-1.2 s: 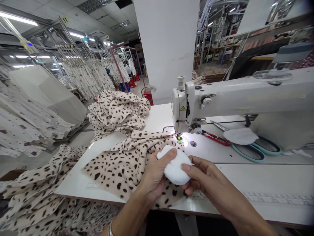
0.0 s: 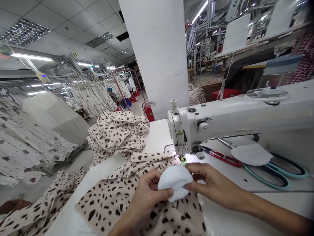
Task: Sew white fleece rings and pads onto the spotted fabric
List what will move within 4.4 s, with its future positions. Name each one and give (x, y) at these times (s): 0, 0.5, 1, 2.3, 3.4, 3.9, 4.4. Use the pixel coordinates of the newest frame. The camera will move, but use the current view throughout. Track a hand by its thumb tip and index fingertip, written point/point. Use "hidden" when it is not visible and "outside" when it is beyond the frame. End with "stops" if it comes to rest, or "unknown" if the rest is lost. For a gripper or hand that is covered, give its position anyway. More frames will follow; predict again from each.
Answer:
spotted fleece fabric piece: (129, 190) (129, 190) (129, 190) (129, 190) (134, 186) (132, 187) (133, 182)
white fleece pad with ring rim: (175, 182) (185, 182) (186, 177) hidden (227, 163) stops
white fleece pad with ring rim: hidden hidden hidden (174, 181) (177, 176) (179, 177) (180, 176)
left hand: (176, 191)/(165, 187) (184, 192)/(182, 187) (182, 173)/(181, 175) (168, 172)/(176, 179) (175, 172)/(175, 169) (176, 173)/(177, 170) (178, 171)/(178, 169)
right hand: (182, 183)/(181, 185) (189, 173)/(189, 175) (186, 168)/(193, 177) unknown

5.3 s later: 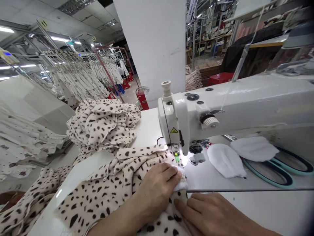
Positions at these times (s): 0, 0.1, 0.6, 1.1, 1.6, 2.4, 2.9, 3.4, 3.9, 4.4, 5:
spotted fleece fabric piece: (123, 190) (122, 191) (118, 189) (118, 185) (123, 180) (125, 173) (123, 173) (123, 175) (124, 175) (122, 177) (124, 175)
white fleece pad with ring rim: (180, 182) (179, 181) (176, 181) (175, 173) (178, 175) (173, 161) stops
red thread snips: (206, 144) (206, 144) (206, 144) (206, 144) (206, 144) (206, 144) (206, 144) (206, 144) (206, 144) (199, 153) (191, 165)
left hand: (174, 180)/(184, 177) (173, 181)/(183, 177) (175, 186)/(185, 181) (174, 181)/(181, 175) (175, 188)/(183, 181) (173, 168)/(175, 170) (172, 167)/(173, 171) (173, 169)/(178, 168) stops
right hand: (188, 210)/(183, 215) (192, 208)/(187, 215) (187, 195)/(179, 195) (195, 196)/(179, 192) (185, 206)/(181, 204) (189, 180)/(176, 177) (188, 180)/(175, 175) (187, 183)/(175, 175) (240, 162)/(225, 161) unknown

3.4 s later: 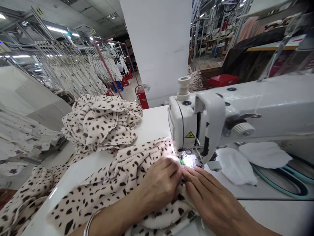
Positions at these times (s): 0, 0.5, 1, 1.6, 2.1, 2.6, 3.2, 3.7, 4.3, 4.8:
white fleece pad with ring rim: (175, 162) (178, 165) (177, 165) (176, 164) (177, 163) (175, 162) (173, 160) (171, 158) (170, 154) (167, 153)
red thread snips: (226, 154) (226, 154) (213, 162) (201, 170) (196, 165) (200, 166) (203, 168) (198, 165) (234, 151) (234, 151)
left hand: (179, 174)/(184, 173) (177, 175)/(185, 175) (176, 175)/(184, 174) (176, 174)/(184, 173) (177, 175)/(185, 173) (174, 170)/(181, 172) (180, 173)/(185, 171) (180, 169)/(182, 170) (176, 169)/(182, 170) (172, 165)/(180, 171)
right hand: (194, 189)/(180, 180) (253, 169)/(234, 167) unknown

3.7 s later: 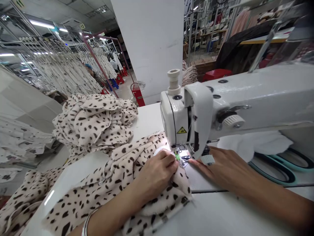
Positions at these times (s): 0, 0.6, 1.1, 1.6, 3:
spotted fleece fabric piece: (122, 177) (121, 176) (120, 174) (119, 172) (87, 207)
white fleece pad with ring rim: (167, 155) (165, 151) (163, 151) (164, 147) (156, 185)
red thread snips: (193, 161) (227, 145) stops
left hand: (176, 165)/(178, 167) (172, 166)/(178, 167) (168, 162)/(176, 167) (164, 158)/(175, 163) (150, 185)/(148, 179)
right hand: (196, 157)/(207, 167) (201, 186)/(178, 182) (199, 198)/(179, 195) (202, 187)/(178, 186) (162, 196)/(165, 177)

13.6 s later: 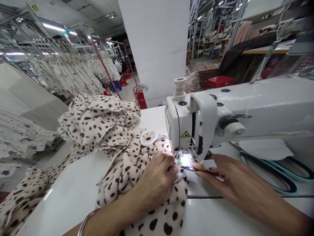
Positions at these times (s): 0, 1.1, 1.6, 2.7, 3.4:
spotted fleece fabric piece: (132, 176) (132, 172) (133, 172) (143, 195) (138, 197)
white fleece pad with ring rim: (179, 174) (175, 163) (174, 160) (167, 150) (165, 146)
red thread snips: hidden (205, 168) (201, 168) (228, 160) (228, 160)
left hand: (176, 172)/(180, 173) (173, 172)/(180, 170) (173, 168)/(179, 170) (169, 162)/(175, 166) (163, 157)/(173, 163)

